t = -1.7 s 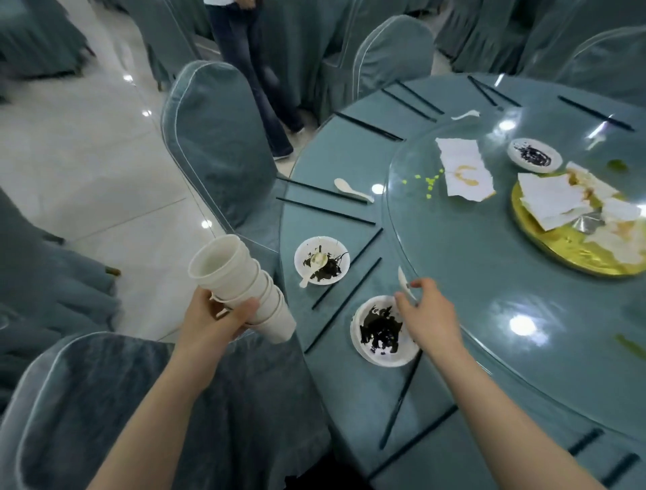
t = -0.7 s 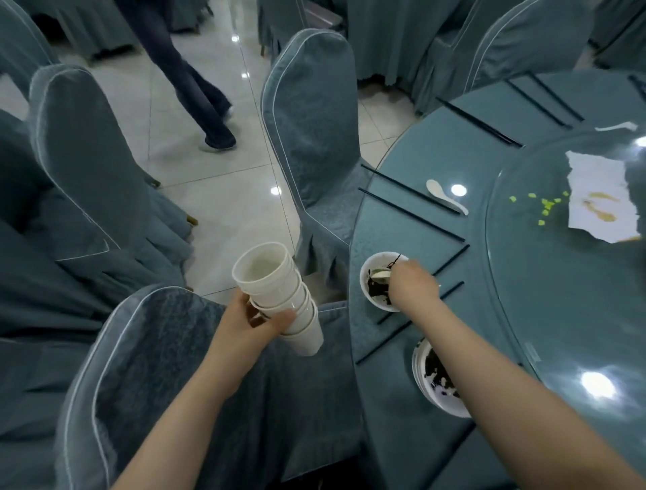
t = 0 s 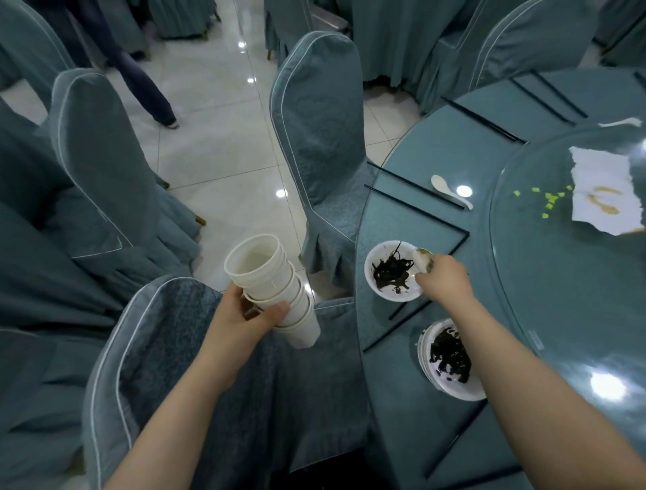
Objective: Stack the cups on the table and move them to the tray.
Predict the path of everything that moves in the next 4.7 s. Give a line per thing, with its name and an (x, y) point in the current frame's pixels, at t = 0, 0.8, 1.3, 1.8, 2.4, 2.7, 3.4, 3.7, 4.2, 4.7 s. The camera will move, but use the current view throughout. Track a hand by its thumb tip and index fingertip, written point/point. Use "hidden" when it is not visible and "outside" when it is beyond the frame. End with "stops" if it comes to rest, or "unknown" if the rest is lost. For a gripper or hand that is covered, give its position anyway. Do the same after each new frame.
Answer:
stack of white paper cups: (274, 290) (350, 298) (354, 303) (385, 291) (428, 268) (420, 274) (388, 279) (399, 290) (538, 340) (641, 440)
small white bowl with dark scraps: (396, 271) (463, 356) (462, 357) (462, 357) (462, 357) (462, 357) (462, 357) (482, 361) outside outside
stack of white bowls: (452, 361) (452, 361) (452, 361) (452, 361) (452, 361) (452, 361) (452, 361) (469, 362) outside outside
white ceramic spoon: (420, 263) (536, 365) (527, 387) (615, 425) outside outside outside stops
white spoon with brownish residue: (423, 260) (543, 367) (531, 386) (617, 423) outside outside outside stops
left hand: (285, 309)/(272, 276) (364, 318)/(349, 282) (370, 324)/(355, 284) (390, 305)/(387, 277) (434, 282)/(427, 257) (429, 287)/(421, 260) (396, 291)/(388, 266) (407, 306)/(402, 274) (537, 366)/(546, 319) (634, 471)/outside
right hand: (424, 279)/(426, 279) (498, 363)/(532, 350) (497, 381)/(519, 386) (575, 415)/(612, 429) outside/(638, 409) outside (503, 360)/(507, 361) (502, 385)/(495, 378) outside outside

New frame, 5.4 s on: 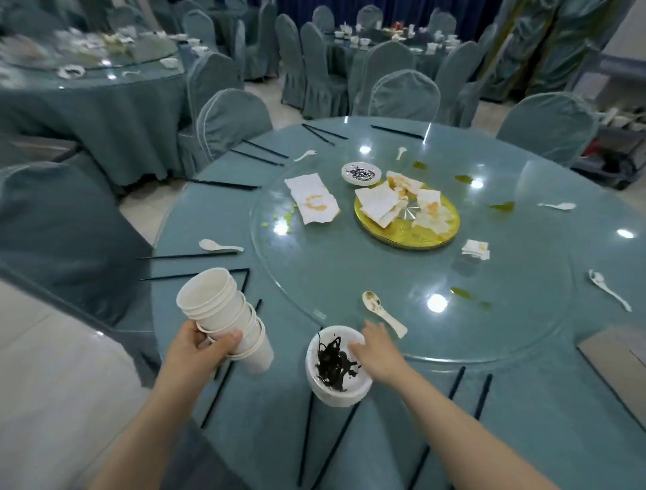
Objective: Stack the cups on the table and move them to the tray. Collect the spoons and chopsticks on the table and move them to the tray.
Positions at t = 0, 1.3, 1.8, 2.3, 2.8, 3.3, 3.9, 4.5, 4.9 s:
stack of white paper cups: (226, 319) (229, 327) (254, 317) (276, 278) (292, 230) (308, 237) (332, 264) (370, 283) (370, 283)
small white bowl with dark scraps: (338, 362) (382, 335) (423, 328) (419, 287) (393, 249) (387, 248) (473, 247) stops
stack of white bowls: (338, 369) (381, 340) (420, 333) (414, 290) (393, 252) (387, 251) (471, 250) stops
white spoon with dark sauce stains: (305, 155) (305, 155) (305, 155) (305, 155) (305, 155) (305, 155) (305, 155) (460, 265) (488, 243)
left hand: (238, 334)/(228, 314) (251, 340)/(233, 322) (267, 329)/(259, 312) (290, 285)/(280, 273) (311, 238)/(293, 221) (326, 246)/(308, 226) (347, 282)/(332, 258) (317, 282)/(315, 264) (312, 274)/(297, 250)
right hand: (352, 343)/(359, 348) (400, 325)/(401, 333) (438, 324)/(439, 332) (426, 302)/(426, 297) (399, 263)/(402, 265) (391, 266)/(392, 269) (393, 316)/(392, 312) (419, 341)/(423, 329) (440, 322)/(450, 321)

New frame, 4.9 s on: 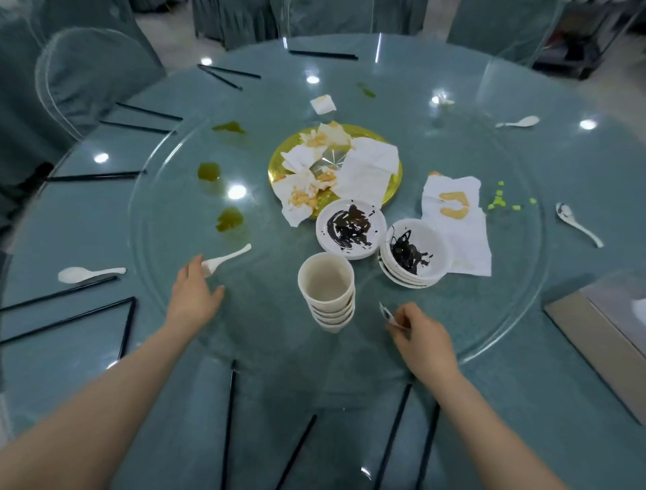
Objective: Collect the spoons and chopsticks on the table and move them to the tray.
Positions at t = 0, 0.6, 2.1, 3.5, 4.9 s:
white spoon with dark sauce stains: (391, 317) (356, 446) hidden hidden hidden
white ceramic spoon: (224, 259) (241, 278) hidden hidden hidden
left hand: (221, 289)/(197, 259) (218, 297)/(222, 312) outside unknown
right hand: (388, 326)/(399, 326) (392, 374)/(393, 365) outside outside outside

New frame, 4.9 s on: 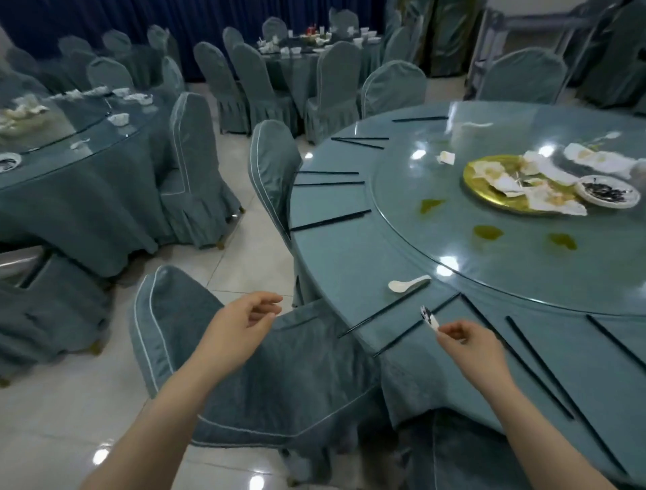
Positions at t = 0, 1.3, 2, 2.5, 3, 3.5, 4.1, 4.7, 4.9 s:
white spoon with dark sauce stains: (430, 318) (461, 294) (402, 285) (398, 285) (412, 285) (393, 270) (214, 257) (136, 251) (156, 230)
black chopsticks: (402, 315) (414, 310) (368, 317) (363, 310) (363, 316) (326, 272) (74, 262) outside (14, 234)
left hand: (271, 314)/(282, 299) (400, 317)/(399, 306) (354, 312)/(358, 310) (346, 301)/(359, 299) (353, 306)/(354, 306) (313, 277)/(316, 276) (68, 272)/(73, 266) outside (11, 234)/(16, 230)
right hand: (434, 334)/(439, 337) (467, 302)/(469, 301) (417, 283)/(415, 281) (416, 287)/(411, 286) (426, 293)/(424, 285) (405, 277)/(399, 280) (226, 274)/(219, 281) (140, 260)/(138, 259) (159, 238)/(159, 231)

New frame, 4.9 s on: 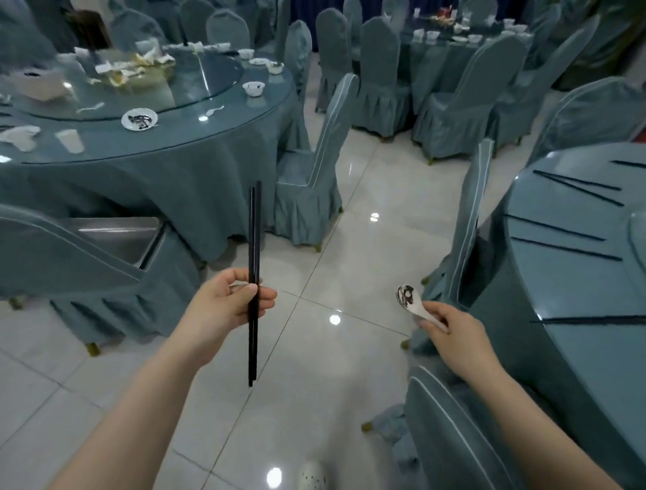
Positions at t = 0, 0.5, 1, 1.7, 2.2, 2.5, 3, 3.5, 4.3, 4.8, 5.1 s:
white spoon with dark sauce stains: (414, 303) (451, 245) (559, 303) (624, 352) outside outside outside outside (629, 307) (627, 310) (627, 274)
black chopsticks: (253, 283) (368, 175) (491, 194) (586, 266) (613, 306) (609, 319) (606, 291) (591, 232) (558, 229) (557, 230) (574, 198)
black chopsticks: (591, 320) (591, 320) (591, 320) (591, 320) (591, 320) (603, 322) (593, 292) hidden hidden hidden hidden
left hand: (253, 285)/(261, 280) (362, 180)/(365, 174) (487, 196)/(495, 194) (594, 271)/(592, 272) (606, 321)/(595, 306) (596, 320)/(599, 309) (603, 295)/(599, 288) (579, 231)/(574, 231) (557, 234)/(554, 223) (561, 232)/(556, 230) (582, 200)/(573, 198)
right hand: (423, 320)/(416, 304) (457, 258)/(454, 248) (553, 318)/(552, 310) (614, 362)/(615, 358) (642, 398)/(645, 393) outside outside (643, 315)/(641, 307) (624, 316)/(623, 311) (625, 320)/(622, 315) (625, 285)/(621, 280)

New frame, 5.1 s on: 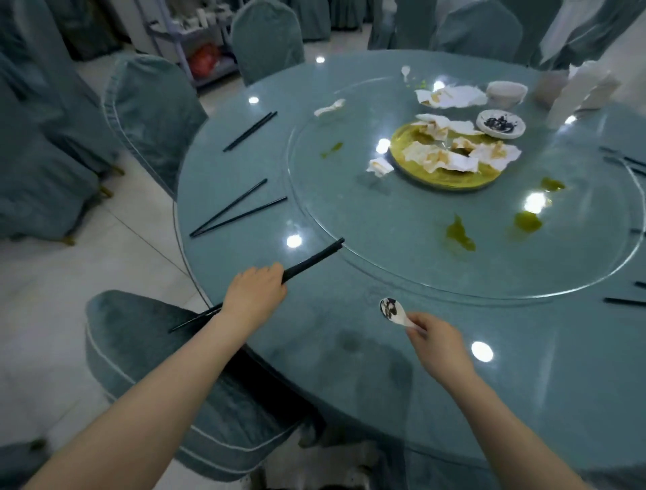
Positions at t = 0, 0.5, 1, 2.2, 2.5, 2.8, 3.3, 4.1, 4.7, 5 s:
white spoon with dark sauce stains: (396, 313) (253, 269) (198, 241) (234, 253) (226, 231) (235, 203) (277, 153) (339, 98) (324, 105) (326, 102)
black chopsticks: (273, 281) (81, 210) (58, 181) (237, 208) (219, 199) (216, 158) (228, 118) (259, 119) (257, 119) (253, 119)
black chopsticks: (234, 212) (234, 212) (234, 212) (241, 209) (228, 197) hidden hidden hidden hidden hidden
black chopsticks: (250, 131) (250, 131) (250, 131) (250, 131) (250, 131) (250, 131) (250, 131) (262, 118) hidden hidden
left hand: (281, 276)/(272, 282) (85, 217)/(67, 222) (56, 194)/(43, 204) (227, 216)/(226, 211) (213, 206)/(206, 201) (210, 162)/(208, 161) (223, 124)/(223, 124) (254, 126)/(248, 122) (251, 124)/(245, 120) (248, 122)/(245, 119)
right hand: (411, 331)/(399, 324) (263, 286)/(258, 275) (202, 257)/(199, 248) (230, 262)/(236, 260) (222, 239)/(228, 237) (231, 212)/(233, 210) (274, 160)/(277, 160) (334, 106)/(335, 113) (327, 116)/(325, 118) (327, 110)/(330, 116)

